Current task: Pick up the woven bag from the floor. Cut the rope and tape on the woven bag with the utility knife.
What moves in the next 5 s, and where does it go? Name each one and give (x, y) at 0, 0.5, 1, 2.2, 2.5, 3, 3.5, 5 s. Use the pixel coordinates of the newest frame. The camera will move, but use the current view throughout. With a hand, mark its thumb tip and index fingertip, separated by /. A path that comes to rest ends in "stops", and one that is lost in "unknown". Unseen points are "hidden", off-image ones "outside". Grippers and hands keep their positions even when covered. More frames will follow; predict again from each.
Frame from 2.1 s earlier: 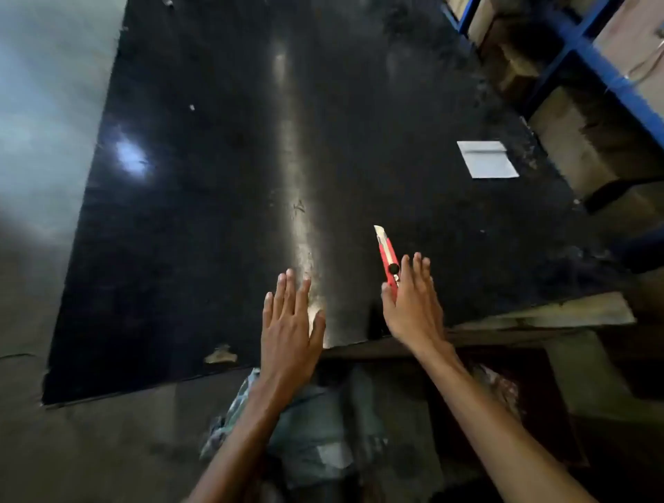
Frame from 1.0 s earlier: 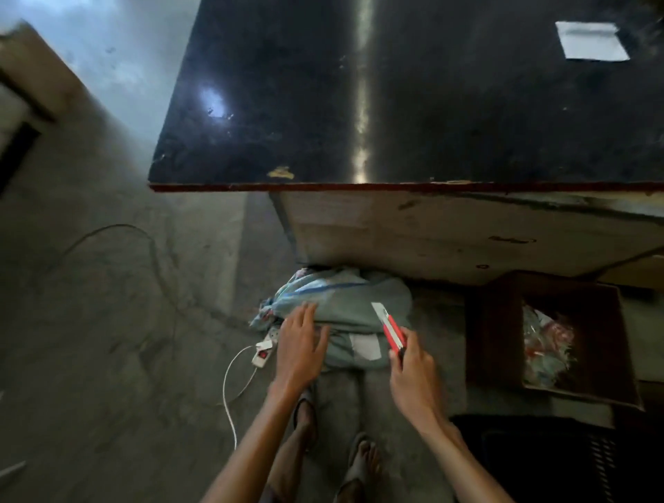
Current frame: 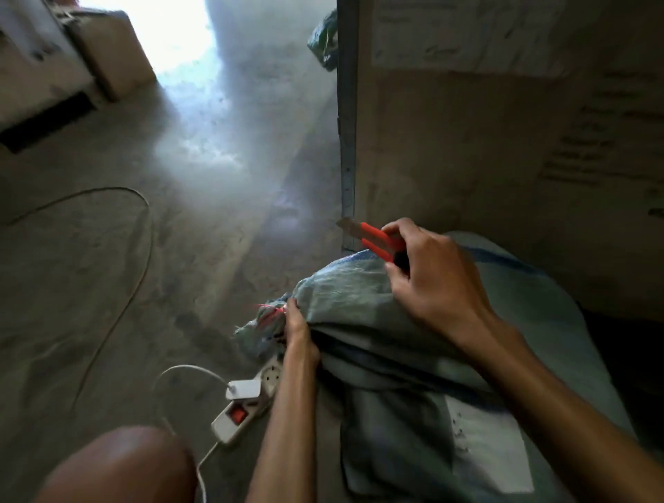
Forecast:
red utility knife: (381, 244) outside hidden outside outside outside outside outside
green striped woven bag: (431, 363) (479, 346) (511, 300) (455, 331) (453, 339) (459, 348) (460, 358) (473, 369)
left hand: (302, 288)/(326, 300) (611, 226)/(486, 202) outside (577, 118)/(572, 139) (606, 148)/(567, 164) (606, 144)/(604, 148) (625, 148)/(624, 145) (609, 187)/(608, 182)
right hand: (383, 267)/(381, 234) outside unknown

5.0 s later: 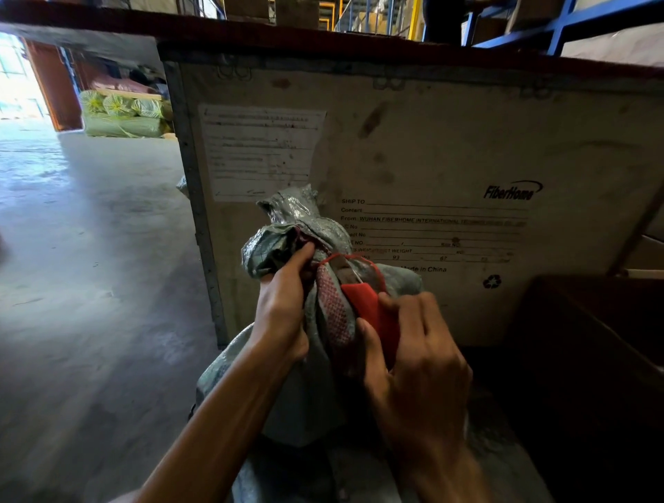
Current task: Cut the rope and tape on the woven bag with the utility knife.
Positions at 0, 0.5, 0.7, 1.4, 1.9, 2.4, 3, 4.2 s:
red utility knife: (371, 309) (481, 278) (495, 286) (464, 296) (441, 293) (415, 309) (414, 306) (443, 303)
green striped woven bag: (322, 399) (367, 424) (380, 426) (371, 420) (354, 405) (341, 411) (322, 408) (346, 402)
left hand: (313, 245)/(323, 245) (393, 301)/(390, 304) (385, 316)/(391, 332) (329, 260)/(381, 280) (368, 277)/(355, 278) (309, 249)/(300, 256) (294, 282)/(296, 272) (354, 287)/(371, 293)
right hand: (363, 317)/(381, 310) (452, 271)/(468, 270) (439, 278)/(468, 281) (412, 298)/(441, 292) (385, 303)/(415, 289) (373, 333)/(394, 311) (384, 326)/(399, 318) (390, 317)/(406, 304)

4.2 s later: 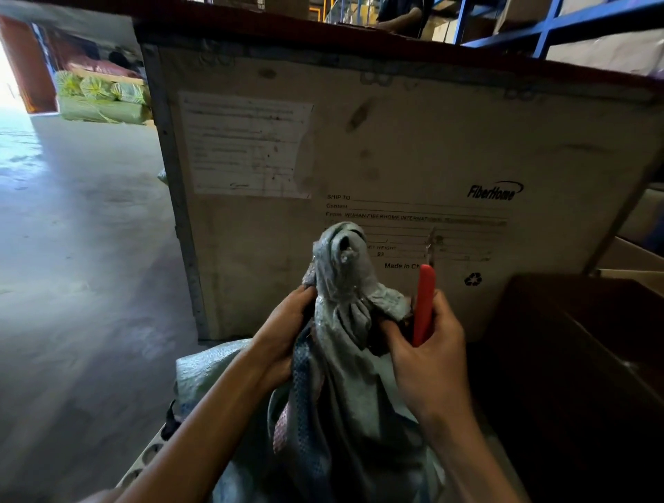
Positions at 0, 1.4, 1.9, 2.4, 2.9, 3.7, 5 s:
red utility knife: (424, 301) (356, 295) (359, 297) (353, 293) (350, 315) (401, 294) (436, 307)
green striped woven bag: (327, 399) (316, 395) (317, 396) (319, 398) (307, 396) (335, 404) (338, 417)
left hand: (337, 284)/(355, 290) (313, 251)/(313, 297) (304, 244)/(310, 286) (315, 249)/(322, 279) (278, 241)/(293, 273) (370, 287)/(362, 286) (328, 334)/(338, 297)
right hand: (372, 315)/(388, 302) (365, 315)/(358, 312) (363, 314)/(358, 312) (360, 315)/(356, 307) (353, 334)/(356, 342) (379, 311)/(387, 291) (380, 322)/(408, 307)

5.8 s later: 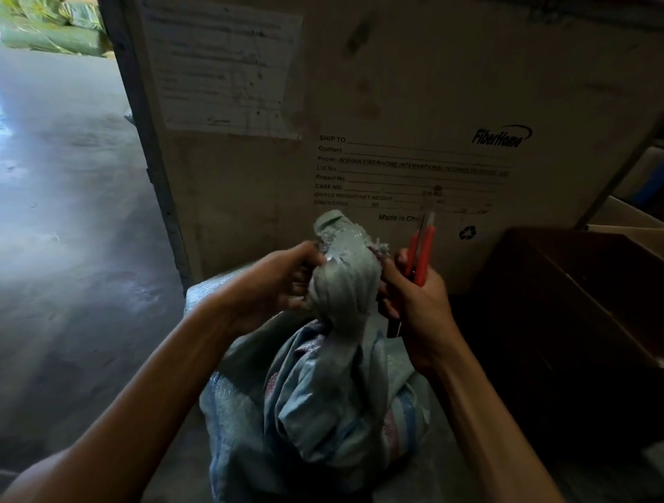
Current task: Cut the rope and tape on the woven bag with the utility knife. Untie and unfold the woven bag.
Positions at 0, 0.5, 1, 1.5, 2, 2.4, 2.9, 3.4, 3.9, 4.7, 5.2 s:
red utility knife: (420, 255) (393, 267) (342, 287) (404, 340) outside outside stops
green striped woven bag: (316, 379) (303, 390) (292, 381) (296, 381) (325, 403) (327, 404) (324, 396) (321, 362) (324, 356) (318, 378) (324, 374)
left hand: (333, 257)/(330, 270) (319, 265)/(319, 277) (244, 240)/(236, 245) (304, 230)/(312, 254) (409, 284)/(388, 291) (388, 283)/(397, 305) (367, 240)/(390, 204) (366, 295)/(346, 272) (347, 223)/(341, 250) (352, 307)/(342, 258) (348, 271)/(361, 277)
right hand: (376, 258)/(389, 262) (342, 287)/(371, 278) (301, 307)/(316, 283) (391, 334)/(402, 340) outside (450, 388)/(437, 382) (381, 294)/(396, 268) (406, 279)/(387, 272) (370, 288)/(392, 269) (450, 274)/(447, 266) (392, 290)/(401, 291)

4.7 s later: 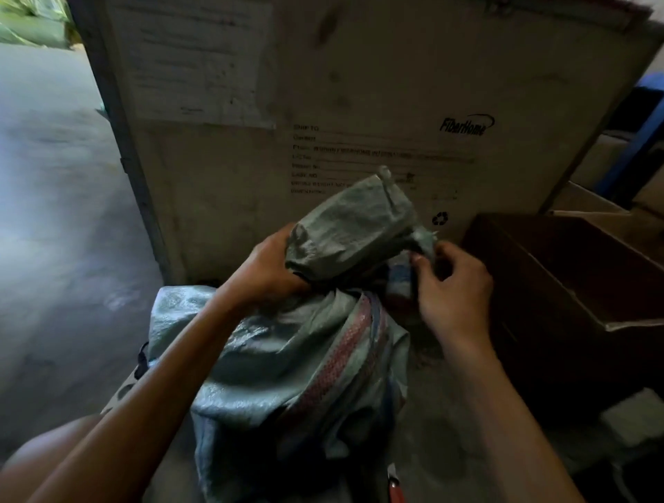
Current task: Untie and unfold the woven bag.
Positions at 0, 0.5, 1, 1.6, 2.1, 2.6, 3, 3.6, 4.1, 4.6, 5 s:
green striped woven bag: (296, 353) (301, 348) (315, 321) (316, 317) (306, 317) (303, 319) (309, 325) (307, 344) (305, 319) (307, 312) (326, 225)
left hand: (327, 284)/(317, 241) (322, 251)/(335, 257) (291, 231)/(307, 229) (296, 243)/(318, 232) (262, 213)/(293, 210) (258, 208)/(274, 212) (310, 202)/(334, 212) (355, 234)/(357, 245) (264, 191)/(292, 199) (280, 236)/(264, 253) (277, 155)/(272, 182)
right hand: (416, 250)/(414, 244) (362, 266)/(372, 268) (437, 238)/(431, 242) (392, 245)/(386, 258) (372, 287)/(373, 291) (516, 243)/(511, 238) (366, 285)/(364, 295) (457, 227)/(424, 226) (342, 286)/(345, 287) (356, 277)/(338, 277) (376, 213)/(373, 212)

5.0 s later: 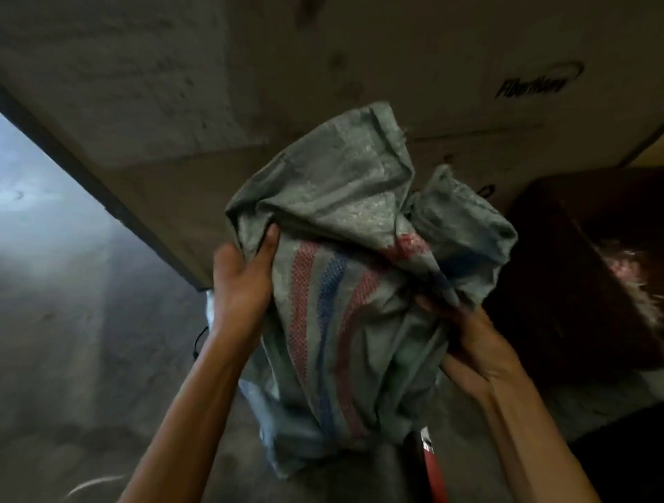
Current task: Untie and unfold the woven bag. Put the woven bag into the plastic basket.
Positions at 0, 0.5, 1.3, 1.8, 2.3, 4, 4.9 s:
green striped woven bag: (348, 301) hidden hidden outside outside outside outside

